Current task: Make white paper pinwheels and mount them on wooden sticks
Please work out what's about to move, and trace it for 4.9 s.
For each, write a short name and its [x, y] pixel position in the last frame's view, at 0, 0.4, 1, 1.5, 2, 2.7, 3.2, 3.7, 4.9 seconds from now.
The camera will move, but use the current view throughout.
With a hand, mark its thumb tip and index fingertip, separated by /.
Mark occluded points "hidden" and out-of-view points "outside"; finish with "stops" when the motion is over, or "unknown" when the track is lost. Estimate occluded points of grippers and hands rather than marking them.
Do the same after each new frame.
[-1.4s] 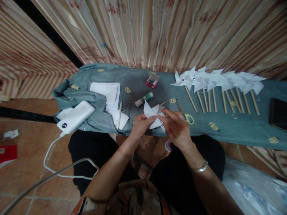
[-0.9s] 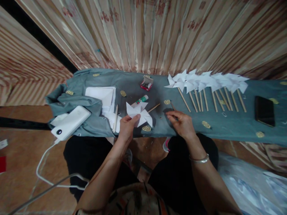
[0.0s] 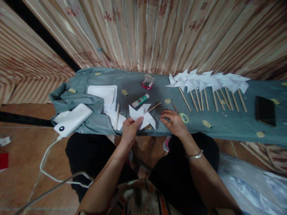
white paper pinwheel: [143, 116] [141, 116] [142, 117] [144, 117] [144, 117] [145, 117] [149, 118] [151, 120] [153, 121]
left hand: [145, 117]/[142, 117] [144, 117]/[141, 117] [144, 118]/[142, 118] [146, 118]/[143, 119] [147, 118]/[144, 119] [148, 118]/[145, 117] [151, 120]/[148, 119] [154, 122]/[153, 121] [157, 123]/[156, 121]
right hand: [162, 119]/[159, 118] [159, 119]/[157, 120] [165, 119]/[161, 119] [162, 121]/[159, 121] [161, 121]/[159, 122] [167, 120]/[164, 121] [165, 121]/[164, 122] [161, 126]/[159, 127] [160, 125]/[158, 126]

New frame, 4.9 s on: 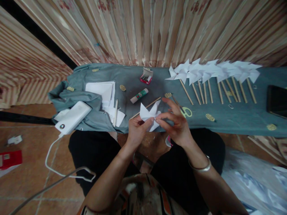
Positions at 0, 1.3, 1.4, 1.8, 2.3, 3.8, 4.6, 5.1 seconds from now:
white paper pinwheel: [151, 116] [153, 116] [153, 116] [153, 117] [154, 117] [153, 117] [172, 107] [154, 126]
wooden stick: [147, 107] [147, 107] [147, 107] [147, 107] [147, 107] [147, 107] [147, 105] [141, 125]
left hand: [155, 118]/[154, 116] [155, 119]/[154, 117] [155, 120]/[154, 117] [155, 120]/[154, 117] [154, 120]/[154, 117] [155, 120]/[153, 116] [144, 110]/[148, 106] [140, 131]/[141, 130]
right hand: [158, 120]/[156, 121] [155, 120]/[163, 104] [155, 121]/[162, 103] [154, 119]/[160, 103] [155, 119]/[160, 104] [154, 119]/[158, 109] [175, 107]/[178, 100] [156, 126]/[158, 116]

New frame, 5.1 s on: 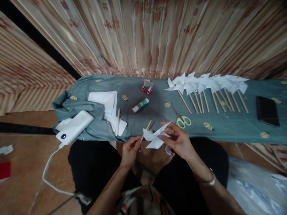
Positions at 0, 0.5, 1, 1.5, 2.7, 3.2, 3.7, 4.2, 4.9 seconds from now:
white paper pinwheel: [157, 136] [149, 131] [149, 129] [149, 129] [148, 126] [148, 125] [147, 126] [148, 127] [149, 130]
wooden stick: [144, 135] [144, 137] [143, 138] [143, 139] [143, 139] [139, 150] [139, 151] [140, 154] [143, 157]
left hand: [143, 140]/[143, 139] [143, 142]/[143, 140] [143, 142]/[143, 140] [143, 142]/[142, 143] [144, 143]/[143, 142] [145, 145]/[144, 141] [146, 146]/[145, 141] [147, 149]/[145, 143] [149, 153]/[147, 146]
right hand: [159, 136]/[160, 126] [154, 132]/[153, 126] [155, 130]/[151, 122] [154, 129]/[151, 123] [151, 126]/[151, 121] [150, 126]/[149, 121] [148, 126]/[149, 121] [149, 128]/[151, 122] [149, 132]/[150, 126]

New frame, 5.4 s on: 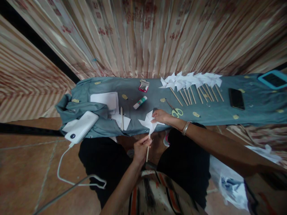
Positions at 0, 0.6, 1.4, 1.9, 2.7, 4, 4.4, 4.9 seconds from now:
left hand: [153, 140]/[150, 136] [152, 140]/[151, 138] stops
right hand: [151, 123]/[151, 119] [151, 123]/[151, 119] [151, 122]/[151, 119] [152, 122]/[151, 119] [163, 119]/[162, 119] [160, 128]/[160, 133] [163, 122]/[161, 122] [156, 130]/[156, 134]

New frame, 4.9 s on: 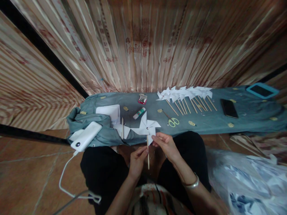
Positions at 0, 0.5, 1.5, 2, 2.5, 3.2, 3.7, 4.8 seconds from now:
right hand: [151, 136]/[152, 140] [157, 139]/[157, 145] [153, 138]/[153, 139] [150, 144]/[151, 149] [157, 133]/[157, 133] [155, 135]/[156, 136] [149, 140]/[150, 145] [157, 132]/[157, 136]

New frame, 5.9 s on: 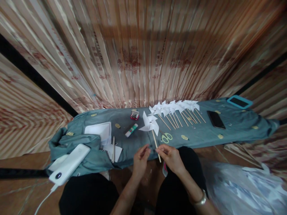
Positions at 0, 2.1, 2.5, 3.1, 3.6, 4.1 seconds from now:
white paper pinwheel: [150, 123] [152, 113] stops
wooden stick: [156, 145] [160, 126] stops
black smartphone: [216, 119] hidden [202, 128] [138, 168] [143, 176] [141, 174]
left hand: [150, 149]/[150, 145] [144, 147]/[146, 142] [147, 146]/[148, 142] [125, 167]/[136, 160] [127, 171]/[141, 169] [125, 171]/[140, 170]

